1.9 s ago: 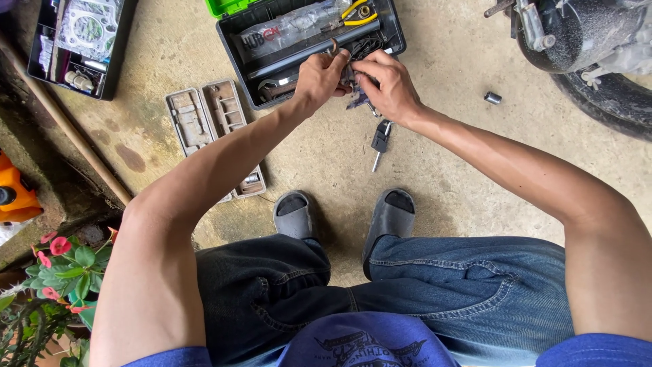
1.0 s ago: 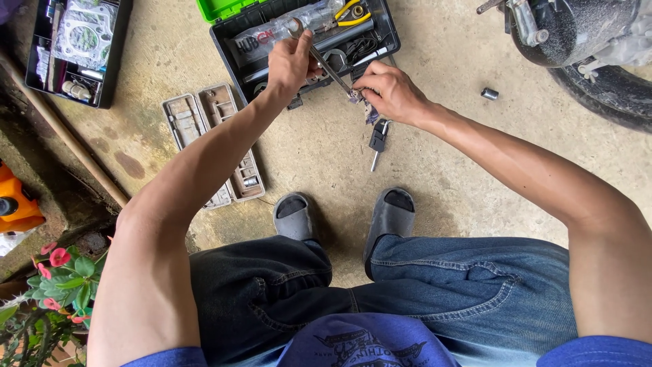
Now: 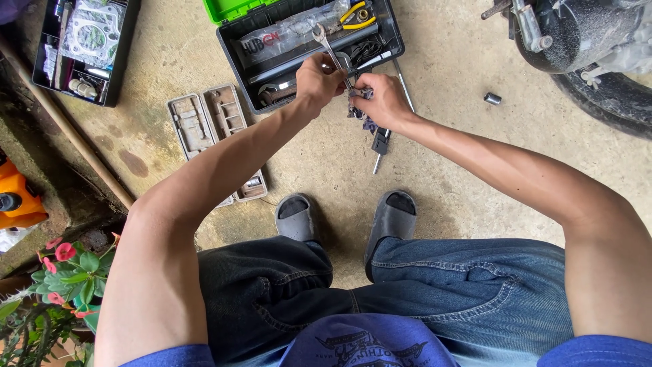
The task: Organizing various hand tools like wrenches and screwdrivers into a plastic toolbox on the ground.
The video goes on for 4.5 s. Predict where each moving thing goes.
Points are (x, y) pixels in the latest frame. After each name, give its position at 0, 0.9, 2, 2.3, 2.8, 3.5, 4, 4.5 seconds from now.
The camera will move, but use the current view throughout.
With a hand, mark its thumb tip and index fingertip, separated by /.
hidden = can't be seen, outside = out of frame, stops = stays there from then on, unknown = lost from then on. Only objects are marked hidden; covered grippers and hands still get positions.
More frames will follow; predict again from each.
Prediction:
silver combination wrench: (335, 61) (354, 99) (348, 92) (347, 77) (364, 90) (358, 85) (346, 58) (330, 54)
purple patterned rag: (361, 105) (386, 61) (378, 63) (388, 49) (361, 76) (358, 85) (365, 91) (361, 86)
left hand: (346, 70)/(337, 66) (353, 109)/(355, 101) (350, 97)/(355, 88) (350, 81)/(349, 73) (336, 78)/(348, 89) (334, 58)/(347, 55) (321, 21)/(318, 30) (344, 57)/(343, 58)
right hand: (350, 101)/(354, 93) (399, 47)/(389, 42) (383, 56)/(383, 53) (400, 39)/(396, 41) (361, 76)/(372, 56) (354, 87)/(357, 83) (361, 95)/(359, 88) (357, 90)/(369, 89)

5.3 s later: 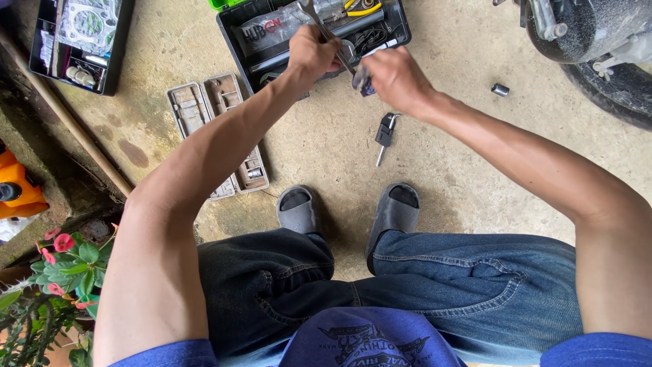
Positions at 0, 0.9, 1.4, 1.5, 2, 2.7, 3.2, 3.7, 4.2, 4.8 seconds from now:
silver combination wrench: (332, 41) (327, 40) (325, 29) (321, 33) (324, 43) (322, 38) (329, 32) (332, 46) (342, 50) (359, 62)
purple patterned rag: (364, 80) (367, 75) (372, 60) (375, 53) (355, 82) (358, 68) (366, 60) (351, 81) (358, 82) (357, 89)
left hand: (339, 43)/(334, 43) (340, 40)/(332, 49) (338, 30)/(333, 40) (333, 31)/(329, 40) (338, 45)/(334, 56) (333, 35)/(326, 45) (336, 26)/(331, 35) (346, 45)/(342, 51) (349, 60)/(345, 58) (351, 71)/(356, 64)
right hand: (375, 67)/(358, 76) (364, 77)/(359, 59) (371, 59)/(371, 54) (380, 45)/(373, 42) (352, 83)/(356, 65) (363, 74)/(356, 56) (370, 63)/(366, 55) (352, 90)/(354, 72) (360, 79)/(358, 82) (357, 84)/(356, 74)

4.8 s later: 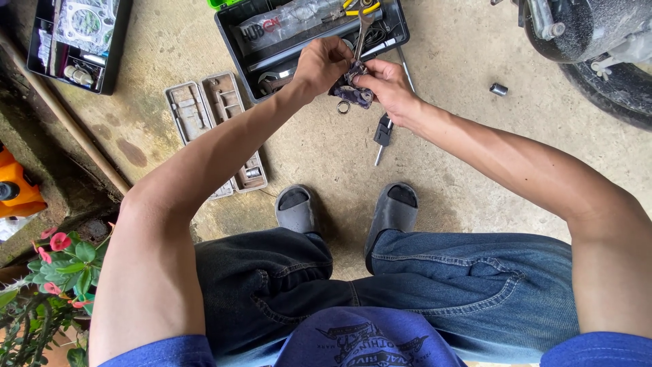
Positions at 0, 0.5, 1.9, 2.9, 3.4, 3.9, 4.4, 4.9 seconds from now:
silver combination wrench: (356, 59) (367, 56) (364, 98) (343, 69) (328, 65) (319, 50) (307, 52) (301, 64)
purple patterned rag: (354, 87) (363, 75) (382, 75) (375, 111) (384, 100) stops
left hand: (348, 68)/(352, 62) (352, 66)/(364, 57) (358, 121)/(358, 115) (346, 101)/(345, 99) (310, 53)/(311, 50) (283, 58)/(289, 55) (262, 59)/(278, 59) (259, 68)/(269, 76)
right hand: (353, 82)/(352, 71) (365, 65)/(364, 62) (390, 58)/(390, 65) (341, 83)/(346, 86) (348, 76)/(348, 77) (354, 40)/(352, 33) (342, 35)/(338, 32) (335, 53)/(333, 48)

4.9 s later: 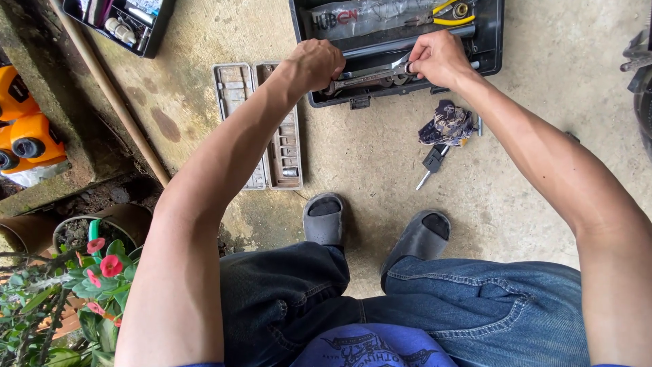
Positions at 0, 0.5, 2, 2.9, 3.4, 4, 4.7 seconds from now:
silver combination wrench: (369, 72) (382, 63) (362, 84) stops
left hand: (322, 66)/(330, 78) (341, 85)/(348, 72) (323, 69)/(325, 80) (319, 78)/(344, 74) (322, 74)/(334, 83) (323, 78)/(337, 82) (326, 66)/(329, 81)
right hand: (409, 69)/(409, 63) (431, 45)/(423, 45) (399, 76)/(402, 70) (408, 68)/(404, 65) (416, 65)/(402, 66) (418, 75)/(402, 73) (430, 72)/(416, 60)

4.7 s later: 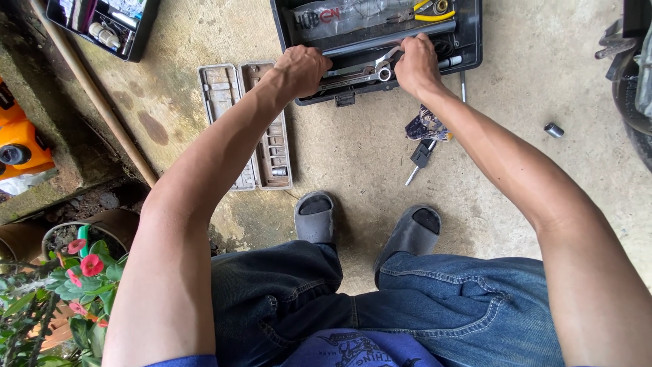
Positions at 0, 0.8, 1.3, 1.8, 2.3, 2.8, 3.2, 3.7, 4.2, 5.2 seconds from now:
purple patterned rag: (427, 124) (427, 124) (427, 124) (427, 124) (427, 124) (427, 124) (427, 124) (418, 128) (397, 122) (391, 129)
left hand: (310, 64)/(313, 79) (310, 65)/(314, 79) (313, 42)/(314, 59) (301, 48)/(310, 63) (315, 47)/(309, 61) (368, 78)/(360, 89) (371, 100)/(365, 118) (392, 156)/(406, 110) (399, 127)/(398, 116) (397, 125)/(389, 111)
right hand: (413, 67)/(400, 55) (420, 60)/(408, 53) (417, 59)/(409, 49) (428, 54)/(415, 33) (421, 54)/(429, 58) (448, 116)/(450, 123) (452, 136)/(447, 121) (422, 129)/(419, 118) (410, 113)/(411, 109) (403, 131)/(391, 122)

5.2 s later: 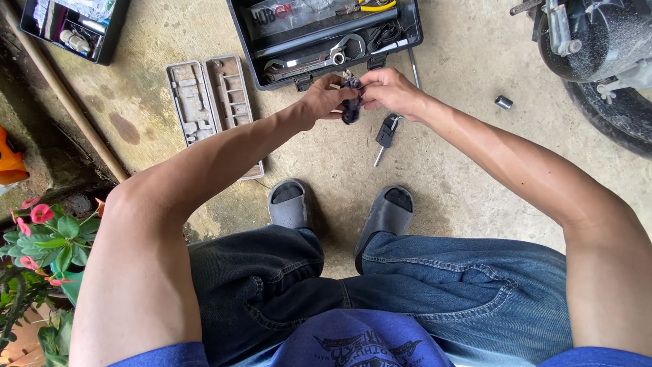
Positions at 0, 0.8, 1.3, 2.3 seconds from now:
purple patterned rag: (351, 98) (361, 94) (366, 97) (357, 92)
left hand: (357, 94)/(349, 85) (358, 90)/(352, 89) (356, 115)/(353, 101) (316, 70)/(310, 85)
right hand: (361, 97)/(350, 90) (368, 92)/(364, 82) (377, 95)/(376, 75) (394, 61)/(385, 53)

